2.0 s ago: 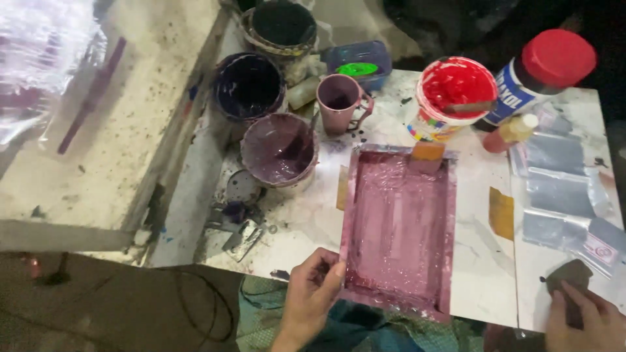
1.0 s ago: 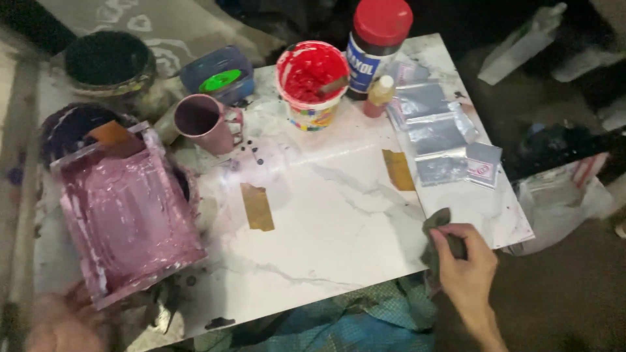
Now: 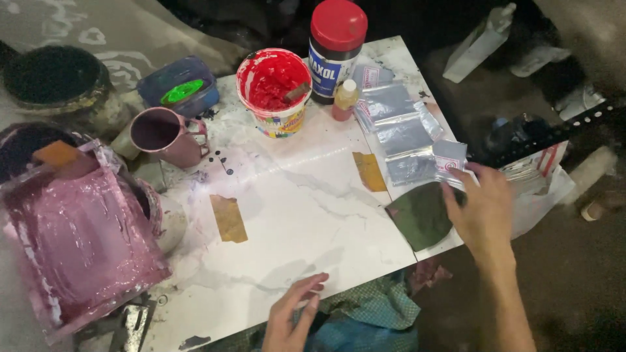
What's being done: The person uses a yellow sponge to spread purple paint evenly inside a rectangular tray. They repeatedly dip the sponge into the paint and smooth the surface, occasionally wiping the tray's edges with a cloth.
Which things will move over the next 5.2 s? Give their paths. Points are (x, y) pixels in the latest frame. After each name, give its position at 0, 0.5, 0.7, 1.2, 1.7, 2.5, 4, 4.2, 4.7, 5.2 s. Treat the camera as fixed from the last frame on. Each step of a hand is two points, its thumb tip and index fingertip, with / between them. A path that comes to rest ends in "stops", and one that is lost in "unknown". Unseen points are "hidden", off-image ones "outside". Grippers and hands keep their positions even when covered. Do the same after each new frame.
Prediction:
clear plastic sheet: hidden (432, 158) (427, 121) (234, 258) (216, 303) (190, 272) (198, 252) (169, 274) (204, 232) (220, 213)
left hand: (317, 295)/(327, 279) (299, 290)/(311, 282) (298, 290)/(310, 281) (280, 278)/(291, 250) (238, 273)/(243, 265) (225, 240)/(221, 231) (239, 257)/(239, 250) (223, 249)/(217, 241) (224, 215)/(214, 206) (272, 236)/(240, 208)
right hand: (446, 186)/(452, 169) (435, 160)/(435, 156) (460, 115)/(465, 113) (324, 236)/(321, 230) (300, 230)/(294, 203) (359, 184)/(360, 168) (370, 212)/(366, 204) (383, 197)/(380, 190) (356, 173)/(353, 147) (329, 216)/(336, 175)

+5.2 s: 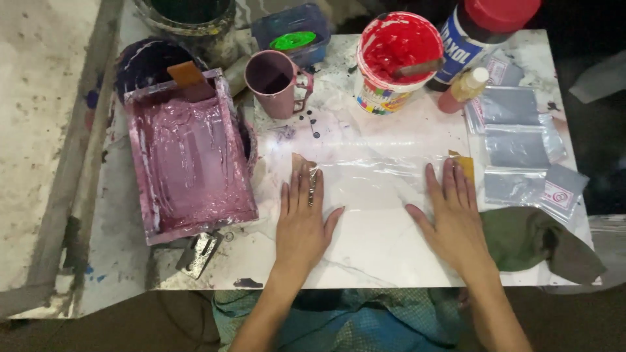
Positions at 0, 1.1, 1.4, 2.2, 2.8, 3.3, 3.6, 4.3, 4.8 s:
purple paint-covered rectangular tray: (191, 158) (191, 158) (191, 158) (187, 164) (163, 174) (325, 232) (347, 215) (355, 185) (332, 188)
small yellow sponge squeegee: (189, 79) (189, 79) (189, 79) (183, 88) (157, 76) (354, 138) (366, 142) (370, 125) (339, 134)
clear plastic sheet: (379, 176) (353, 207) stops
left hand: (344, 210)/(321, 173) (339, 202)/(319, 168) (333, 203)/(315, 169) (135, 244)/(176, 256) (102, 274)/(140, 274) (242, 304)/(261, 308) (291, 275)/(302, 290) (316, 238)/(328, 249) (293, 241)/(306, 251)
right hand: (408, 209)/(428, 170) (415, 200)/(442, 157) (418, 199)/(432, 161) (406, 235)/(407, 204) (417, 246)/(418, 217) (410, 246)/(411, 216) (413, 229)/(400, 201) (396, 220)/(398, 196) (371, 224)/(373, 198)

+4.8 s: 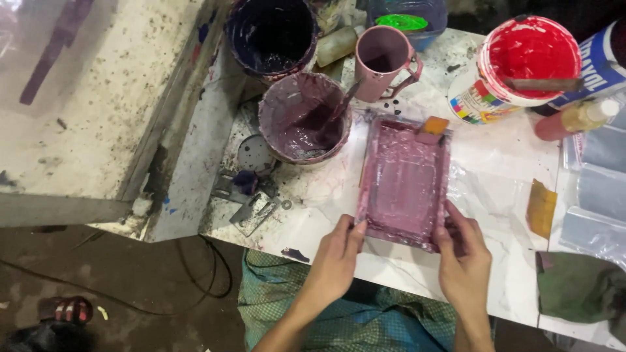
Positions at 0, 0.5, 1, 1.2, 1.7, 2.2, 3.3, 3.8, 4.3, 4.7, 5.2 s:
purple paint-covered rectangular tray: (405, 183) (392, 175) stops
small yellow sponge squeegee: (433, 129) (423, 123) (424, 123) (422, 124) (424, 122) (422, 138) (396, 190) (390, 182) (392, 176) (408, 166) (392, 161)
left hand: (361, 225)/(366, 238) (355, 217)/(342, 204) (360, 228)/(343, 199) (359, 229)/(341, 200) (401, 236)/(361, 183) stops
right hand: (441, 229)/(447, 204) (426, 223)/(435, 197) (427, 222)/(435, 196) (425, 222)/(435, 196) (432, 135)/(439, 107) (421, 150)/(422, 141) (406, 204)/(399, 201) (412, 203)/(390, 177) (408, 197)/(393, 174) (415, 176)/(407, 168) (405, 171)/(393, 159)

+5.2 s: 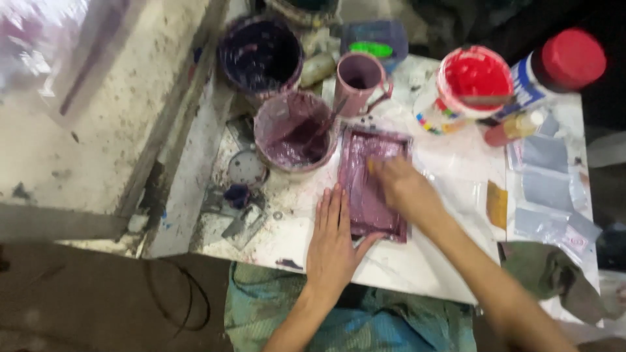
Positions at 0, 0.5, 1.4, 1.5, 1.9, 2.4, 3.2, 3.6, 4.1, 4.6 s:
small yellow sponge squeegee: (373, 166) (385, 158) (376, 173) (379, 159) (386, 174) (376, 169) (373, 214) (389, 139) (391, 134) (391, 134)
right hand: (384, 175)/(373, 165) (395, 167)/(382, 154) (386, 179)/(375, 175) (387, 169)/(378, 164) (395, 191)/(381, 178) (385, 176)/(376, 167) (380, 221)/(374, 219) (395, 142)/(389, 139) (402, 137)/(399, 114) (452, 173)/(450, 145)

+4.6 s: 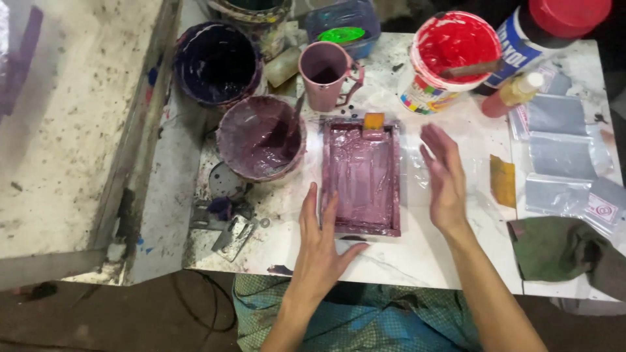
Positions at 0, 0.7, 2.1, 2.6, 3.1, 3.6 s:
purple paint-covered rectangular tray: (362, 177) (366, 175) (410, 184) (410, 181) (405, 179) (405, 178)
small yellow sponge squeegee: (373, 124) (374, 122) (408, 130) (417, 127) stops
left hand: (368, 244)/(334, 192) (347, 236)/(340, 224) (389, 246)/(381, 233) (394, 244)/(388, 216) (382, 241)/(380, 211) (395, 245)/(371, 202)
right hand: (434, 161)/(430, 130) (441, 143)/(426, 117) (466, 224)/(455, 207) (455, 225)/(456, 208) (444, 224)/(445, 208) (460, 207)/(462, 189)

